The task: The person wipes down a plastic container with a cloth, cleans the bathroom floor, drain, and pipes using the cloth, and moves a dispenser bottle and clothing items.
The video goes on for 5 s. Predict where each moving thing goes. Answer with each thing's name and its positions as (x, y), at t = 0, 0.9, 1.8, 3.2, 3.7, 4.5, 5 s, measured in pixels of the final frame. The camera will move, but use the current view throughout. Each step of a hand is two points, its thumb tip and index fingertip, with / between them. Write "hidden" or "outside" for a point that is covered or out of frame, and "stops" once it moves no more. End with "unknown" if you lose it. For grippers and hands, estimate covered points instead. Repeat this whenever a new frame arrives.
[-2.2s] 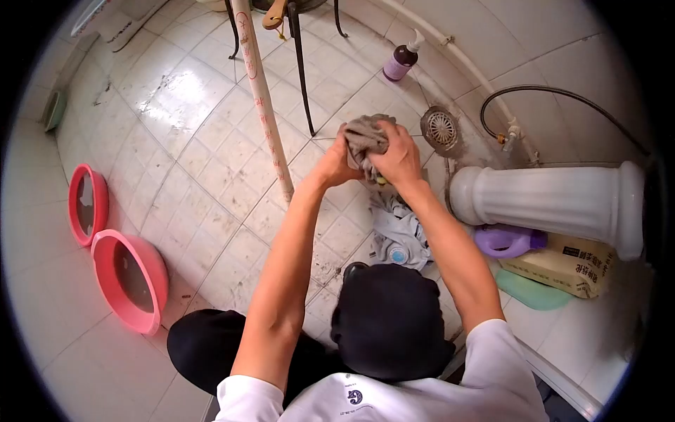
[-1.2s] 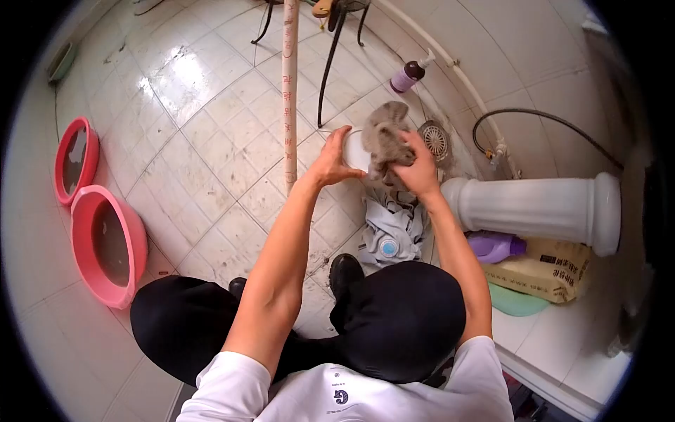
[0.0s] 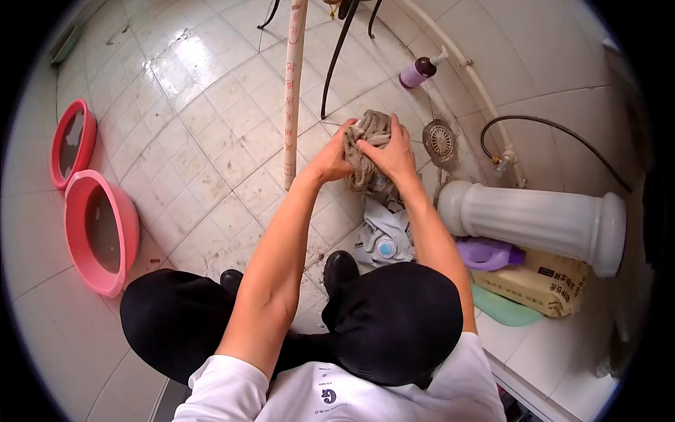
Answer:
white lidded plastic tub: (356, 153) (369, 150) (366, 161) (353, 162) (358, 144) (367, 144) (361, 137)
gray-brown cleaning cloth: (369, 150) (402, 165) (402, 176) (378, 192) (378, 170) (385, 177) (387, 149)
left hand: (365, 166)/(357, 118) (368, 157)/(352, 124) (361, 165)/(355, 140) (357, 155)/(342, 133) (362, 148)/(351, 126) (366, 145)/(352, 123) (364, 156)/(344, 110)
right hand: (361, 144)/(396, 114) (417, 150)/(408, 142) (418, 158)/(402, 156) (398, 177)/(397, 170) (381, 148)/(392, 135) (392, 155)/(397, 143) (394, 134)/(393, 116)

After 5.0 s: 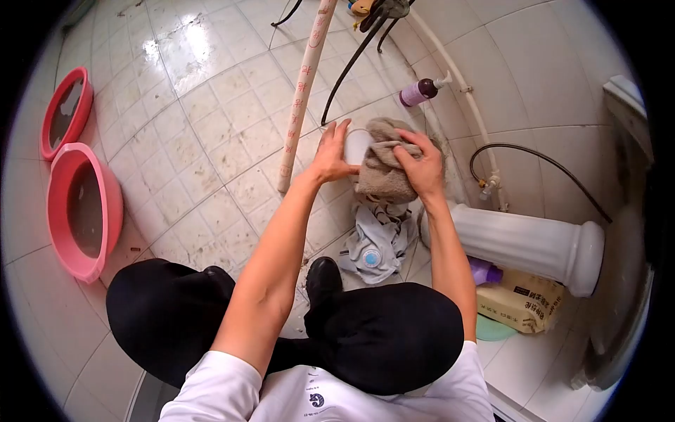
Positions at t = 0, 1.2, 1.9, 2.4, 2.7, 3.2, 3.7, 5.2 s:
gray-brown cleaning cloth: (387, 164) (403, 181) (372, 147) (393, 191) (362, 140) (368, 171) (370, 158) (384, 176)
left hand: (361, 168)/(348, 120) (364, 182)/(352, 123) (362, 175)/(354, 128) (364, 178)/(351, 127) (360, 174)/(352, 129) (363, 177)/(350, 129) stops
right hand: (396, 150)/(397, 133) (409, 165)/(406, 147) (370, 157)/(367, 137) (401, 165)/(403, 143) (353, 174)/(356, 142) (375, 181)/(362, 163) (375, 158)/(357, 146) (388, 165)/(385, 150)

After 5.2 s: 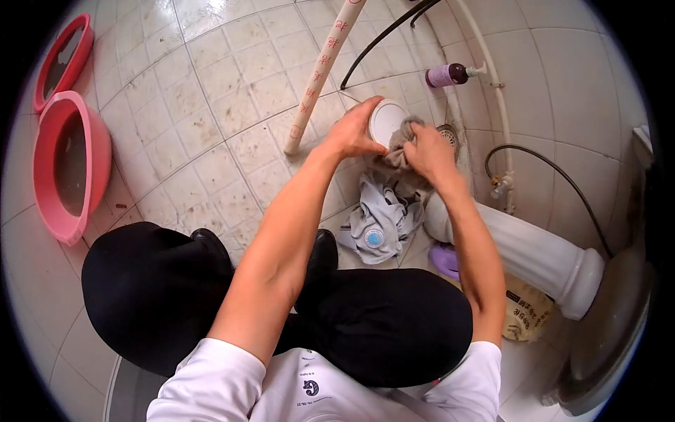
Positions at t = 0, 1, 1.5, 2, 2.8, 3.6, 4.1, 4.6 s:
white lidded plastic tub: (385, 124) (377, 126) (383, 125) (385, 126) (397, 128) (390, 131) (400, 130) (400, 129)
gray-brown cleaning cloth: (403, 153) (385, 121) (397, 129) (422, 167) (435, 164) (395, 142) (425, 167) (405, 163)
left hand: (383, 152)/(379, 97) (388, 143)/(387, 101) (387, 143)/(381, 95) (352, 132)/(359, 95) (386, 150)/(393, 99) stops
right hand: (409, 143)/(408, 126) (381, 132)/(387, 110) (393, 122)/(401, 108) (443, 143)/(445, 138) (451, 146)/(447, 133) (400, 128)/(396, 117) (442, 157)/(431, 147) (413, 155)/(410, 142)

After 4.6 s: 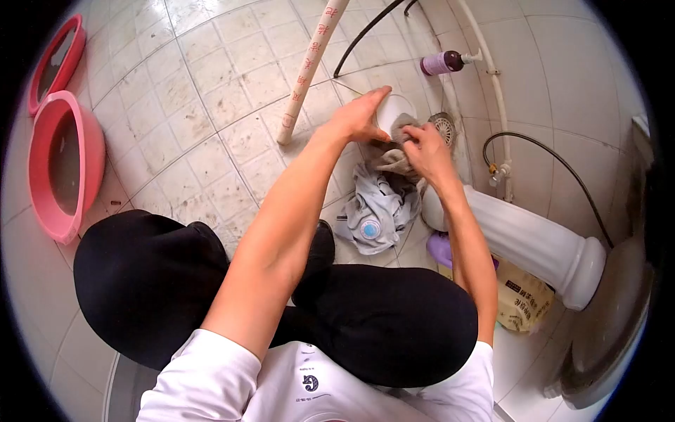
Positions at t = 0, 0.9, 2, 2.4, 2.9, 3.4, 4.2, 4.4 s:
white lidded plastic tub: (393, 116) (395, 118) (386, 121) (396, 118) (392, 121) (400, 122) (437, 124) (440, 127)
gray-brown cleaning cloth: (400, 151) (399, 162) (393, 130) (414, 150) (403, 131) (388, 175) (402, 165) (407, 167)
left hand: (384, 139)/(387, 88) (388, 142)/(388, 90) (389, 139)/(384, 85) (388, 139)/(383, 83) (391, 134)/(395, 93) (389, 143)/(394, 95) (431, 131)/(432, 97) (436, 138)/(435, 94)
right hand: (408, 142)/(405, 129) (408, 155)/(406, 146) (394, 116)/(393, 108) (432, 125)/(436, 114) (407, 107)/(419, 96) (407, 165)/(407, 153) (432, 157)/(438, 145) (433, 162)/(442, 146)

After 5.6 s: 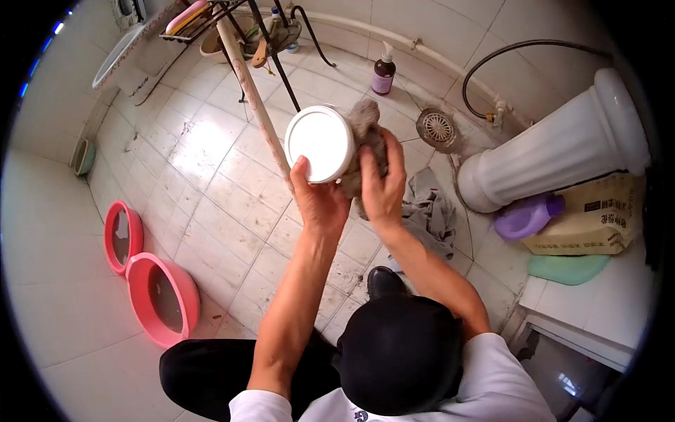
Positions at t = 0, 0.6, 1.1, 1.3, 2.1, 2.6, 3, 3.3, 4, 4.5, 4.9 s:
white lidded plastic tub: (322, 145) (379, 127) (396, 153) (375, 135) (391, 136) (379, 152) (389, 148) (349, 144) (358, 143) (359, 148) (326, 136)
gray-brown cleaning cloth: (364, 142) (404, 169) (444, 160) (406, 129) (406, 188) (412, 177) (422, 176) (398, 141) (427, 131) (391, 134) (357, 131)
left hand: (297, 157)/(325, 139) (354, 140)/(321, 119) (370, 145)/(360, 136) (387, 137)/(353, 121) (365, 136)/(363, 139) (341, 135)/(360, 136) (363, 140)/(380, 140) (327, 148)/(360, 150) (332, 146)/(352, 141) (351, 158)/(329, 127) (311, 147)/(347, 138)
right hand: (365, 150)/(378, 129) (428, 136)/(422, 116) (466, 136)/(457, 123) (412, 143)/(427, 108) (430, 119)/(409, 117) (405, 104)/(389, 106) (413, 102)/(399, 102) (393, 156)/(403, 133) (456, 114)/(433, 99) (388, 116)/(383, 107) (350, 161)/(361, 127)

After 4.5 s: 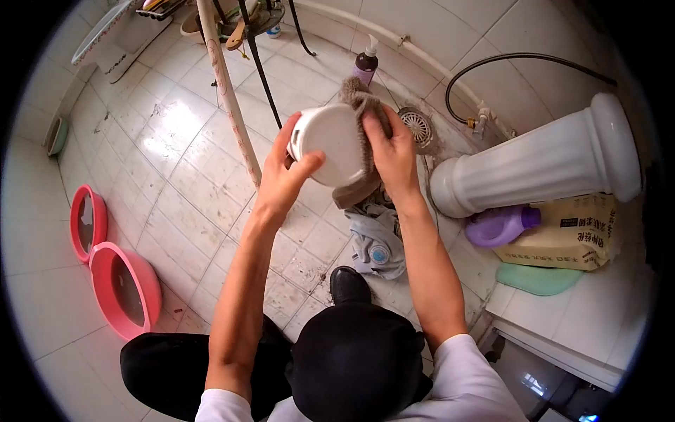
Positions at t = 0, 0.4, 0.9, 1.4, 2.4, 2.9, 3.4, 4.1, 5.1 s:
white lidded plastic tub: (330, 145) (296, 129) (357, 160) (340, 130) (313, 155) (323, 134) (321, 138) (323, 158) (364, 180)
gray-brown cleaning cloth: (367, 132) (330, 126) (408, 166) (364, 190) (321, 135) (367, 145) (385, 131) (366, 145) (389, 140)
left hand: (320, 155)/(300, 119) (278, 141)/(319, 132) (319, 153)/(347, 144) (297, 137)/(342, 129) (328, 152)/(308, 139) (327, 141)/(289, 129) (357, 167)/(286, 124) (325, 161)/(300, 154) (324, 168)/(325, 166)
right hand: (366, 113)/(361, 102) (319, 159)/(335, 122) (366, 101)/(350, 113) (380, 131)/(357, 123) (337, 159)/(330, 132) (383, 134)/(382, 104) (391, 122)/(389, 111) (357, 154)/(382, 119) (379, 138)/(389, 116)

